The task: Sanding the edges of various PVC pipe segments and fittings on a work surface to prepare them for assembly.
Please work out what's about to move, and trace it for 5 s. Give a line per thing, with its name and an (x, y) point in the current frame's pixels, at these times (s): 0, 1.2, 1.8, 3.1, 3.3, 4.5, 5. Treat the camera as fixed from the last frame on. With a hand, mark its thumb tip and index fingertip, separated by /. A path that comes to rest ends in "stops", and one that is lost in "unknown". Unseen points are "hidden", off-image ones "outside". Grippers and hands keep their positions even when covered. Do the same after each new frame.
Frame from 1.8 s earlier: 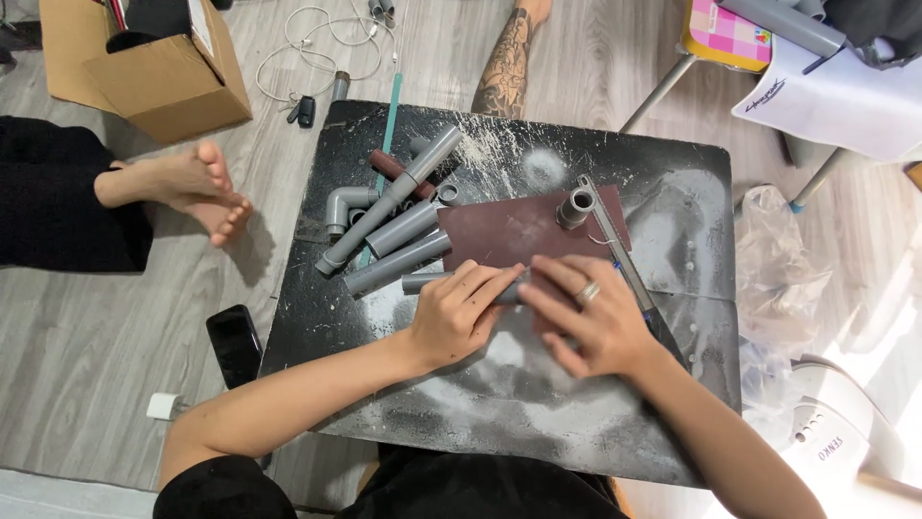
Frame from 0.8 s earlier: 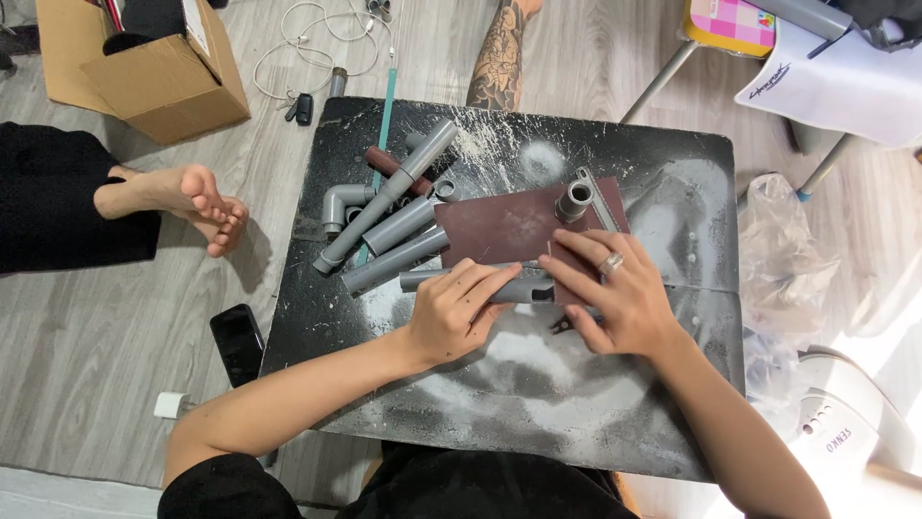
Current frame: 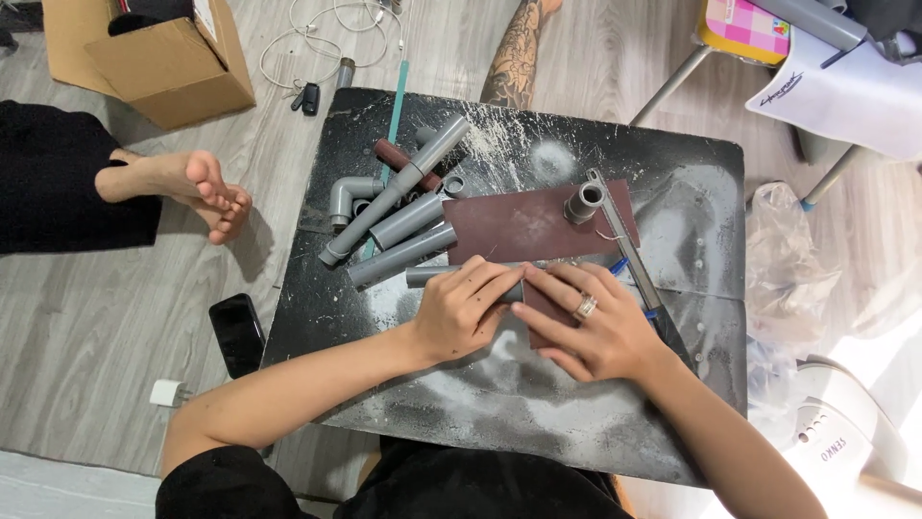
small folded maroon sandpaper piece: (545, 310) (538, 304) (568, 278) (544, 305) (573, 276) stops
right hand: (541, 354)/(511, 304) (534, 336)/(515, 312) (563, 311)/(540, 285) (546, 339)/(527, 321) (563, 310)/(548, 274) (562, 302)/(545, 276) (560, 301)/(544, 268)

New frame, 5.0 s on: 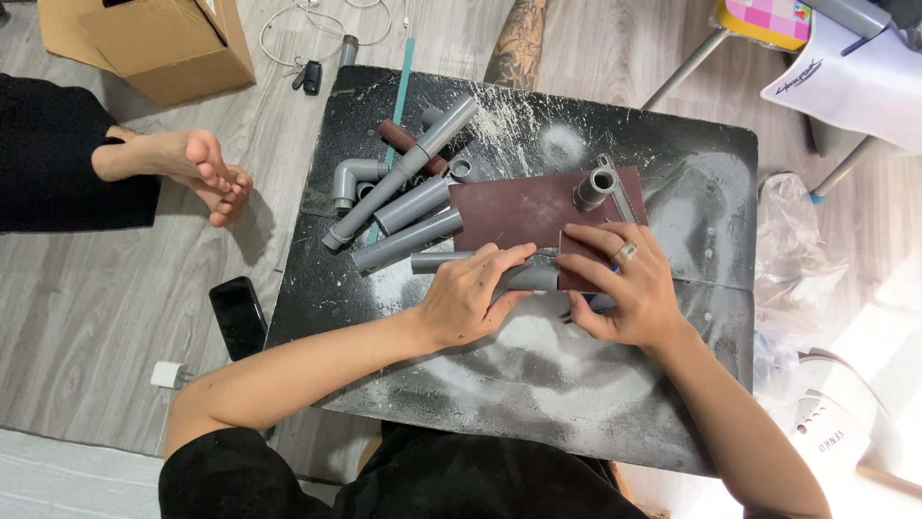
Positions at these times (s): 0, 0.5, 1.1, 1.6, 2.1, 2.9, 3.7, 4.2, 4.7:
small folded maroon sandpaper piece: (581, 262) (576, 268) (563, 286) (564, 288) (559, 293) (568, 284) (577, 271) (560, 288) (570, 271)
left hand: (532, 287)/(534, 245) (531, 283)/(532, 241) (529, 283)/(531, 242) (530, 283)/(534, 241) (530, 283)/(533, 242) (529, 287)/(532, 246) (533, 289)/(536, 247) (537, 293)/(544, 252) (534, 287)/(546, 263)
right hand: (569, 290)/(554, 256) (563, 296)/(547, 264) (558, 315)/(537, 286) (556, 315)/(537, 293) (557, 319)/(536, 298) (566, 315)/(542, 288) (574, 296)/(553, 269) (560, 316)/(537, 291) (566, 300)/(549, 269)

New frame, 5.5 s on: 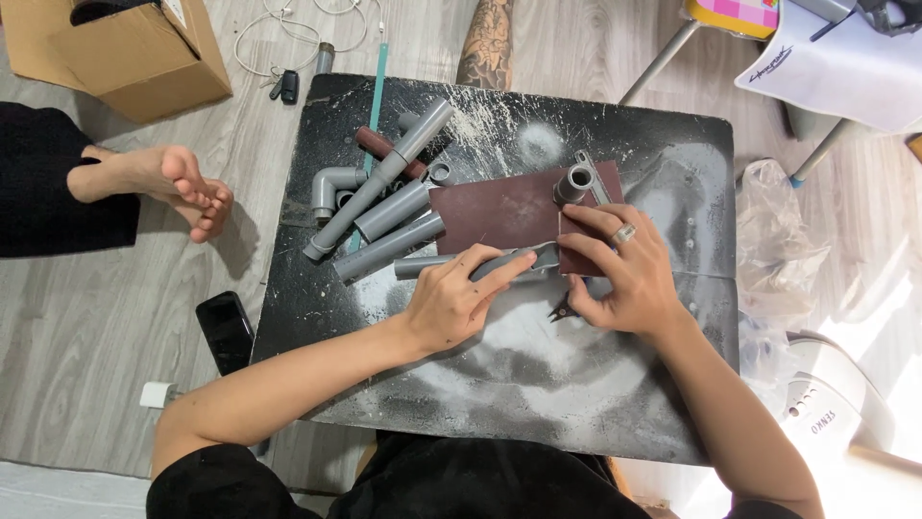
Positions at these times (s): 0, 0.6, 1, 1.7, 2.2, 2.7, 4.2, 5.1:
grey PVC pipe with notched end: (509, 270) (503, 281) (501, 277) (505, 268) (502, 283) (509, 275) (504, 295) (517, 297)
small folded maroon sandpaper piece: (581, 244) (545, 285) (540, 282) (560, 263) (540, 297) (582, 267) (541, 291) (545, 303)
left hand: (502, 278)/(538, 256) (516, 293)/(527, 246) (515, 287)/(520, 243) (512, 281)/(507, 260) (517, 290)/(514, 266) (509, 286)/(508, 262) (516, 303)/(517, 281) (521, 309)/(529, 291)
right hand: (568, 272)/(554, 235) (540, 303)/(529, 283) (522, 309)/(528, 284) (540, 274)/(540, 233) (523, 306)/(528, 263) (555, 271)/(571, 221) (525, 299)/(522, 272) (522, 302)/(514, 262)

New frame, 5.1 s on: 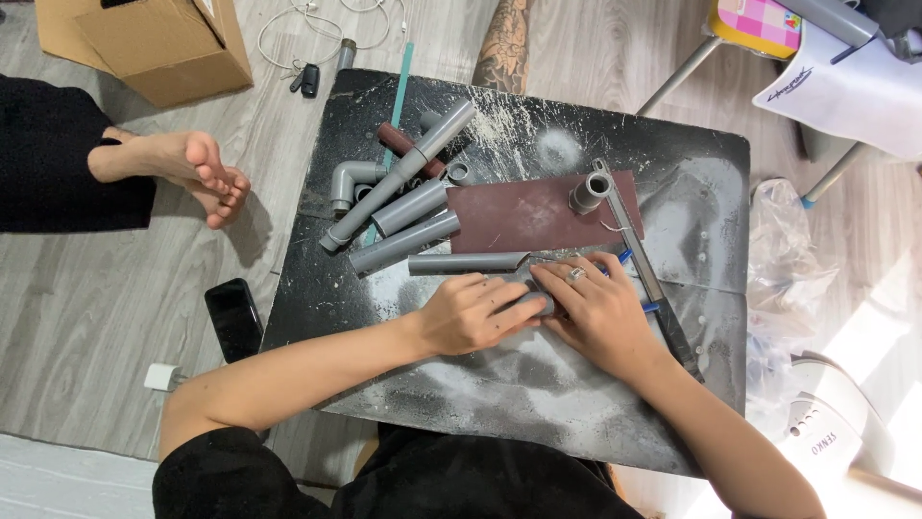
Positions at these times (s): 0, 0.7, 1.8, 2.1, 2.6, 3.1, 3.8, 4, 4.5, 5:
grey PVC pipe with notched end: (533, 303) (540, 325) (559, 314) (560, 327) (555, 334) (557, 335) (596, 308) (584, 310) (563, 321) (551, 321)
left hand: (537, 315)/(546, 297) (536, 340)/(555, 328) (521, 320)/(547, 311) (531, 349)/(533, 301) (531, 379)/(556, 372) (525, 364)/(562, 358) (524, 330)/(563, 317) (528, 331)/(544, 311) (533, 346)/(517, 332) (539, 342)/(503, 333)
right hand: (537, 308)/(531, 268) (542, 286)/(530, 276) (569, 295)/(587, 305) (561, 300)/(586, 313) (554, 330)/(567, 320) (558, 322)/(567, 321) (584, 273)/(612, 298) (582, 274)/(607, 299) (569, 290)/(588, 299) (558, 304)/(583, 304)

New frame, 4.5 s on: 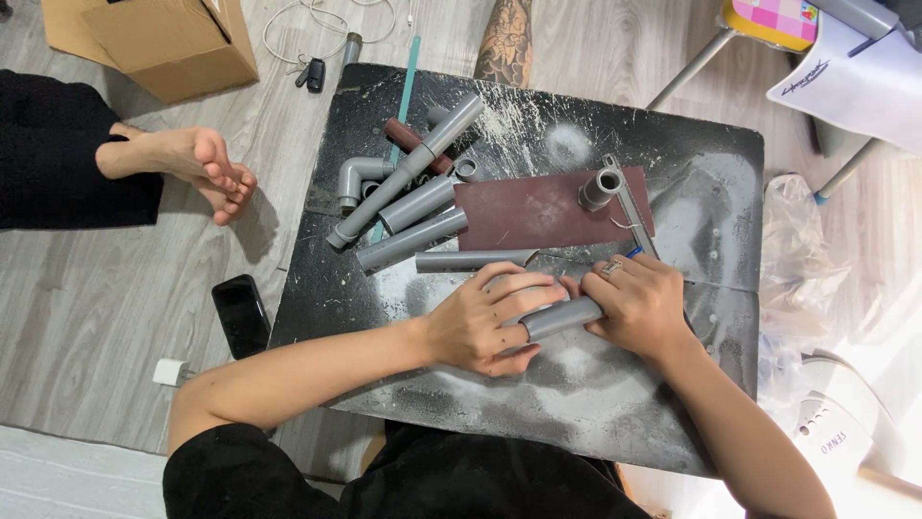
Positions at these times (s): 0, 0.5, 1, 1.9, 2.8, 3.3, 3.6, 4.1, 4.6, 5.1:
grey PVC pipe with notched end: (571, 316) (559, 315) (558, 313) (538, 256) (538, 281) (553, 317) (553, 316) (559, 320) (551, 301) (534, 279)
small folded maroon sandpaper piece: hidden hidden hidden (617, 286) (561, 329) (552, 347) (552, 348) (560, 346) (559, 337) (549, 317)
left hand: (540, 342)/(523, 327) (546, 338)/(509, 328) (548, 331)/(539, 313) (536, 304)/(532, 278) (532, 315)/(538, 290) (535, 338)/(549, 312) (535, 340)/(545, 317) (538, 350)/(548, 322) (544, 329)/(543, 323) (530, 312)/(543, 310)
right hand: (577, 284)/(596, 293) (566, 299)/(591, 298) (575, 295)/(591, 300) (574, 276)/(613, 222) (517, 362)/(562, 257) (519, 359)/(567, 230) (509, 363)/(540, 249) (527, 369)/(563, 232) (529, 360)/(552, 237) (541, 344)/(560, 273)

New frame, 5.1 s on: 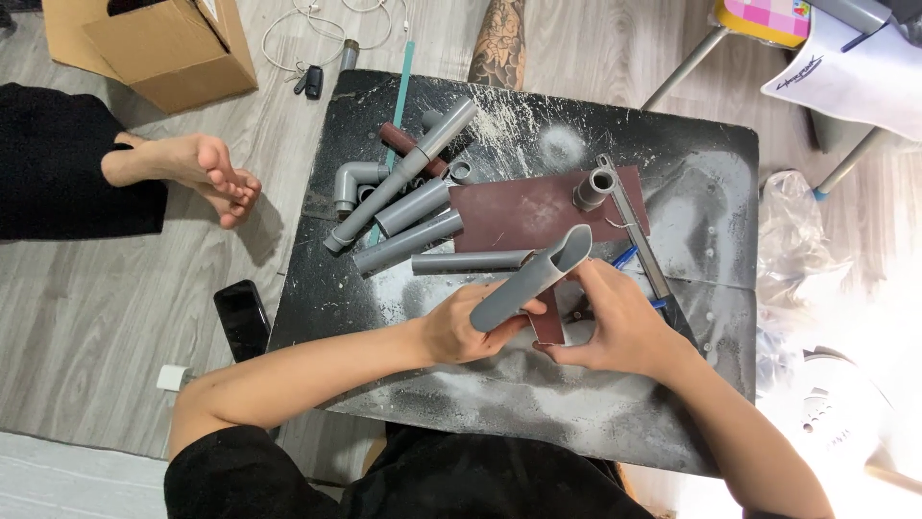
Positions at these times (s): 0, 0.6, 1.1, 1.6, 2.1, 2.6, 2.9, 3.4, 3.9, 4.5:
grey PVC pipe with notched end: (530, 281) (517, 252) (530, 255) (537, 269) (540, 275) (539, 277) (540, 273) (537, 276) (538, 270) (535, 290)
small folded maroon sandpaper piece: (546, 319) (551, 285) (583, 271) (597, 257) (588, 265) (582, 269) (581, 266) (578, 269) (587, 264) (579, 292)
left hand: (527, 313)/(540, 312) (533, 299)/(537, 274) (531, 295)/(537, 270) (529, 291)/(533, 277) (527, 292)/(532, 289) (524, 293)/(529, 290) (526, 289)/(528, 288) (521, 289)/(529, 286) (527, 286)/(531, 282) (543, 316)/(504, 313)
right hand: (539, 346)/(557, 275) (552, 304)/(556, 263) (592, 263)/(587, 272) (610, 250)/(586, 264) (608, 257)/(582, 267) (600, 257)/(588, 261) (600, 253)/(582, 258) (597, 259)/(581, 263) (589, 260)/(579, 232) (570, 274)/(561, 260)

